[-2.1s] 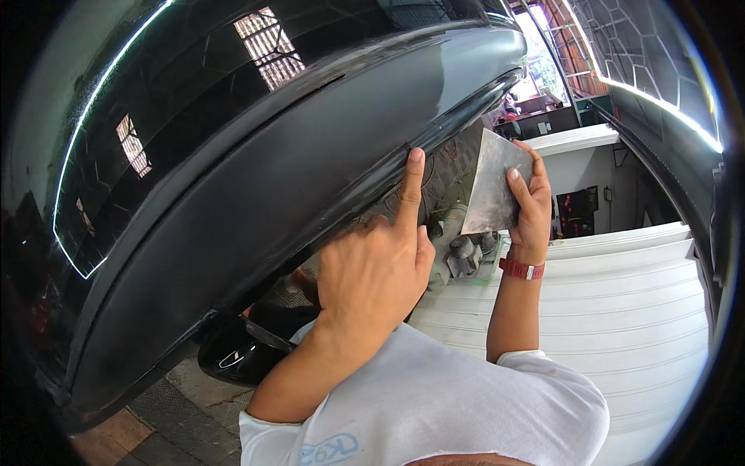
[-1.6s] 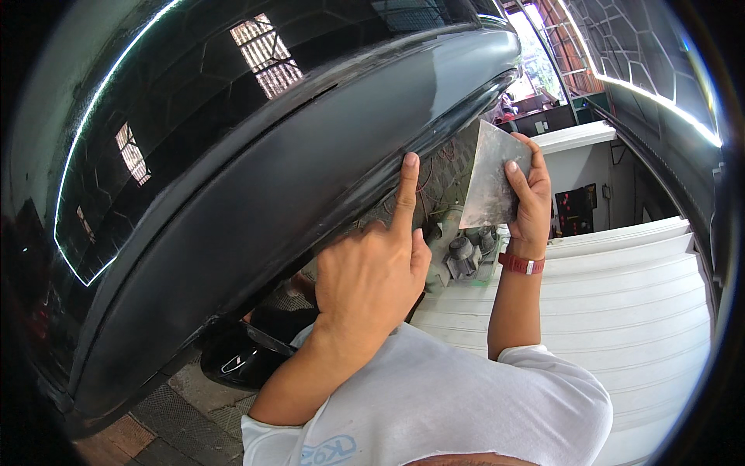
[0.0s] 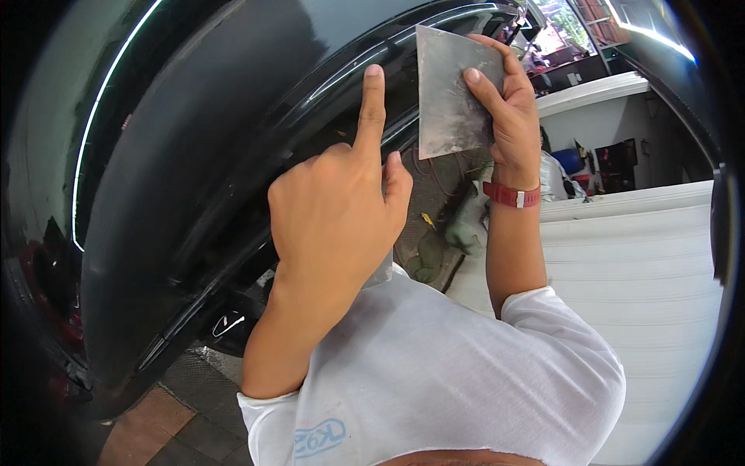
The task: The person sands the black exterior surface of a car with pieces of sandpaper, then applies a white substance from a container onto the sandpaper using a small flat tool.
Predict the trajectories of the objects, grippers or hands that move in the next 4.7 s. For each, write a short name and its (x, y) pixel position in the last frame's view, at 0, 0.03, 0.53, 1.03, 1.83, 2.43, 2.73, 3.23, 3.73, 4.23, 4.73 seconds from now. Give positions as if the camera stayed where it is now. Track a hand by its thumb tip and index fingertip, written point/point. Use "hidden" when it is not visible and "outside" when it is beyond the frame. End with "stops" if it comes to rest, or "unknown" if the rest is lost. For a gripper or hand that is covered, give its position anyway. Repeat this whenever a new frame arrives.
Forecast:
gray rectangular spreader sheet: (456, 91) (456, 87) (430, 71) (428, 69) (428, 71) (449, 49) (436, 53) (426, 58) (423, 57) (442, 68) (452, 88)
gray rectangular spreader sheet: (380, 273) (384, 268) (391, 209) (392, 206) (391, 202) (399, 199) (401, 209) (387, 196) (390, 194) (397, 195) (385, 184)
left hand: (378, 165)/(365, 72) (383, 159)/(372, 66) (394, 107)/(383, 31) (386, 110)/(375, 27) (388, 108)/(376, 28) (395, 103)/(379, 27) (395, 116)/(378, 39) (377, 105)/(362, 27) (380, 105)/(361, 28) (382, 105)/(373, 26) (363, 90)/(346, 3)
right hand: (468, 71)/(469, 42) (466, 68)/(467, 39) (441, 52)/(438, 22) (435, 50)/(429, 20) (435, 50)/(429, 22) (448, 36)/(437, 3) (440, 52)/(427, 21) (430, 45)/(421, 17) (427, 42)/(418, 13) (444, 60)/(437, 33) (458, 81)/(454, 54)

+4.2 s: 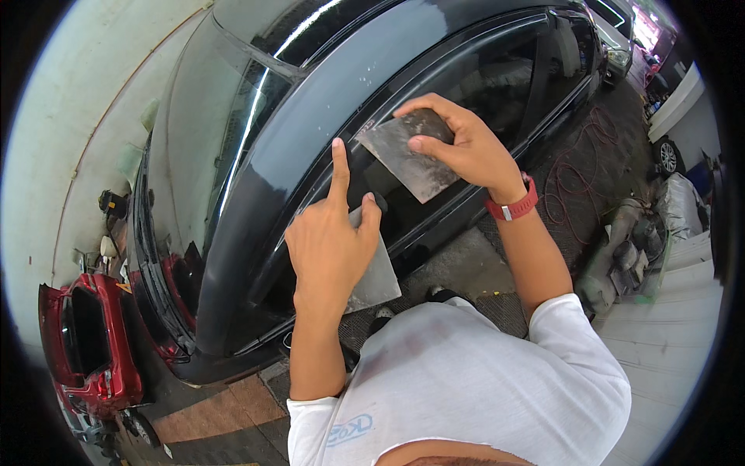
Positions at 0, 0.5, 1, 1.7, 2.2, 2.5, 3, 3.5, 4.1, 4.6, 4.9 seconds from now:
gray rectangular spreader sheet: (412, 153) (440, 164) (452, 163) (479, 162) (503, 171) (437, 235) (412, 271) (409, 269) (423, 257) (421, 265) (414, 273)
gray rectangular spreader sheet: (374, 274) (361, 265) (380, 258) (399, 250) (435, 237) (402, 298) (393, 336) (403, 338) (413, 333) (408, 342) (401, 348)
black car door: (410, 221) (410, 221) (410, 221) (410, 221) (410, 221) (410, 221) (402, 191) (419, 210) (399, 193) (414, 202) (426, 216)
left hand: (364, 202)/(335, 144) (343, 195)/(304, 141) (368, 186)/(337, 129) (391, 177)/(338, 129) (450, 164)/(424, 123) (428, 230)/(403, 255) (404, 269)/(383, 298) (404, 274)/(385, 305) (418, 268)/(400, 294) (416, 274)/(397, 299) (408, 283)/(391, 306)
right hand: (409, 145)/(399, 119) (445, 154)/(436, 127) (455, 150)/(450, 123) (484, 147)/(483, 122) (515, 158)/(515, 141) (452, 209)/(443, 208) (498, 204)/(482, 212) (519, 227)/(501, 232) (515, 193)/(494, 208) (523, 211)/(504, 221) (535, 225)/(514, 226)

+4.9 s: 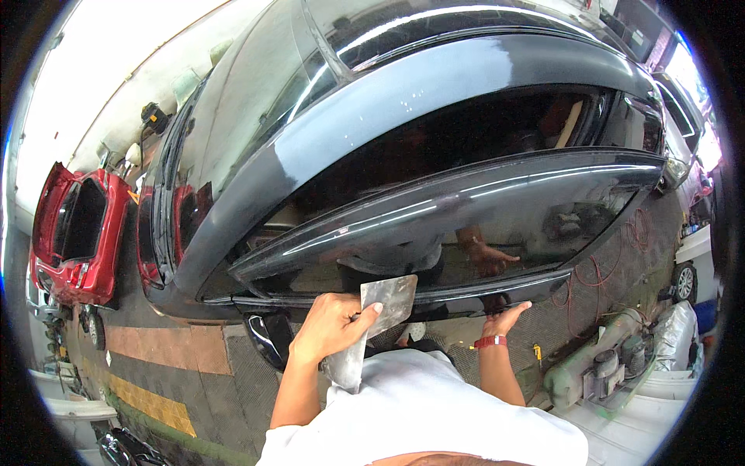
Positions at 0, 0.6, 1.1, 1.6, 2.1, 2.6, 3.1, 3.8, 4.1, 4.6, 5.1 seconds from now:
gray rectangular spreader sheet: (389, 302) (384, 302) (371, 311) (246, 412) (216, 425) (189, 441) outside outside outside outside outside
gray rectangular spreader sheet: (346, 363) (346, 364) (358, 383) (295, 448) (264, 453) outside outside outside outside outside outside
black car door: (431, 250) (355, 330) stops
left hand: (379, 308)/(355, 322) (376, 309)/(353, 324) (367, 321)/(351, 339) (246, 419)/(266, 428) (241, 465)/(254, 453) outside outside outside outside outside outside
right hand: (531, 302)/(512, 294) (516, 276)/(501, 283) (462, 341)/(462, 340) (294, 382)/(299, 381) (208, 415)/(207, 413) (183, 440)/(184, 438) outside outside outside outside outside

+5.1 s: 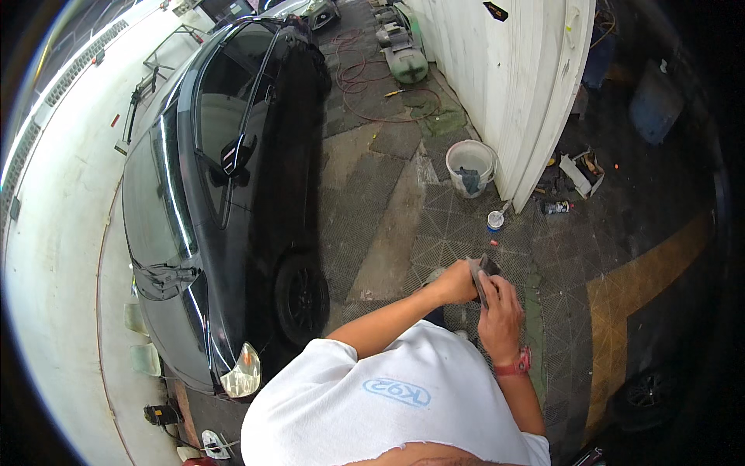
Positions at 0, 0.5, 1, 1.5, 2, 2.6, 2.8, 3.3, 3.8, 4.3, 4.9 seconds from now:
gray rectangular spreader sheet: (478, 281) (495, 229) (462, 183) (461, 175) (472, 230) (478, 216) (479, 217) (488, 211) (476, 214) (474, 221) (476, 214)
gray rectangular spreader sheet: (490, 268) (476, 272) (447, 209) (454, 184) (435, 211) (482, 227) (481, 230) (461, 204) (454, 205) stops
left hand: (484, 281)/(480, 271) (479, 265)/(478, 263) (446, 200)/(445, 201) (447, 203)/(459, 182) (427, 205)/(424, 207) (478, 221)/(480, 223) (477, 224)/(480, 225) (461, 203)/(455, 198) (456, 205)/(447, 201) (455, 204)/(445, 200) (454, 203)/(441, 198)
right hand: (489, 299)/(485, 273) (491, 248)/(489, 254) (454, 197)/(458, 206) (457, 181)/(453, 193) (475, 227)/(474, 231) (488, 220)/(484, 219) (488, 224)/(485, 221) (491, 211)/(491, 206) (475, 215)/(474, 205) (475, 220)/(470, 211) (477, 214)/(474, 204)

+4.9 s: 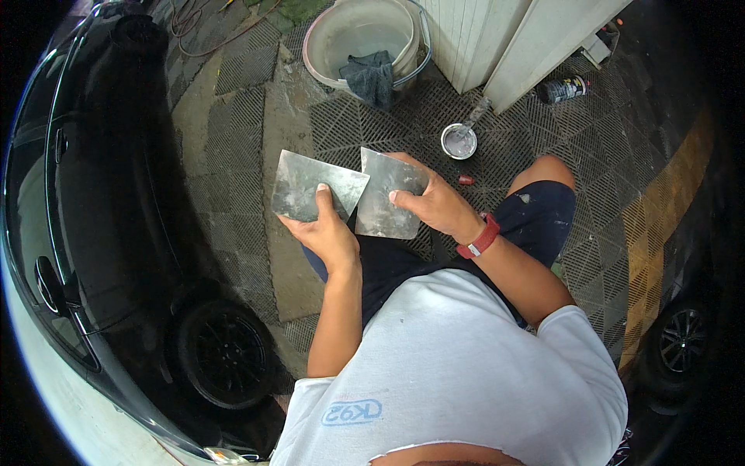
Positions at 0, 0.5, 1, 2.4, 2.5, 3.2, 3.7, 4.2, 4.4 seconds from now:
gray rectangular spreader sheet: (390, 193) (384, 230) (384, 208) (424, 190) (427, 191) (433, 177) (406, 200) (393, 183) (389, 194)
gray rectangular spreader sheet: (317, 188) (292, 178) (347, 155) (402, 242) (408, 251) (378, 209) (365, 233) (351, 228) (343, 226)
left hand: (321, 187)/(290, 185) (302, 177)/(269, 179) (353, 182)/(355, 166) (403, 188)/(395, 193) (407, 199)/(402, 192) (396, 222)/(382, 188) (396, 239)/(379, 203) (380, 239)/(371, 219) (374, 235)/(362, 212)
right hand: (392, 197)/(380, 162) (392, 228)/(375, 198) (382, 209)/(371, 172) (417, 171)/(422, 148) (418, 177)/(420, 155) (427, 152)/(434, 139) (393, 183)/(397, 164) (376, 175)/(377, 157) (371, 180)/(372, 160)

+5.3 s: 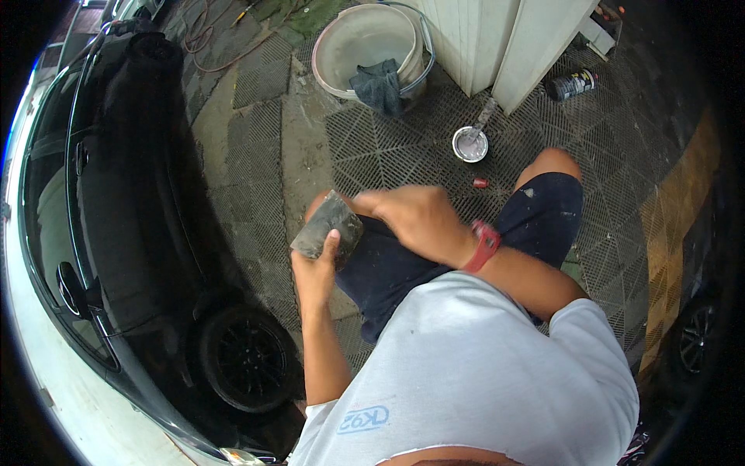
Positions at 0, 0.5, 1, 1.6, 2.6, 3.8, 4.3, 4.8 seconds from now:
gray rectangular spreader sheet: (392, 183) (390, 178) (376, 190) (398, 229) (436, 164) (445, 173) (428, 165) (436, 153)
gray rectangular spreader sheet: (328, 230) (364, 239) (376, 249) (348, 192) (363, 194) (367, 183) (401, 148) (403, 142)
narrow flat putty tool: (483, 115) (483, 115) (483, 115) (483, 115) (483, 115) (483, 115) (484, 116) (497, 138)
left hand: (337, 231)/(330, 225) (361, 241)/(355, 229) (361, 242)/(361, 237) (342, 202)/(352, 203) (354, 211)/(355, 200) (347, 189)/(351, 177) (405, 157)/(410, 158) (421, 147)/(424, 148)
right hand: (381, 222)/(365, 207) (395, 187)/(391, 183) (384, 211)/(385, 206) (403, 202)/(392, 197) (434, 166)/(447, 136) (455, 165)/(457, 146) (482, 125)/(496, 124) (485, 131)/(488, 134)

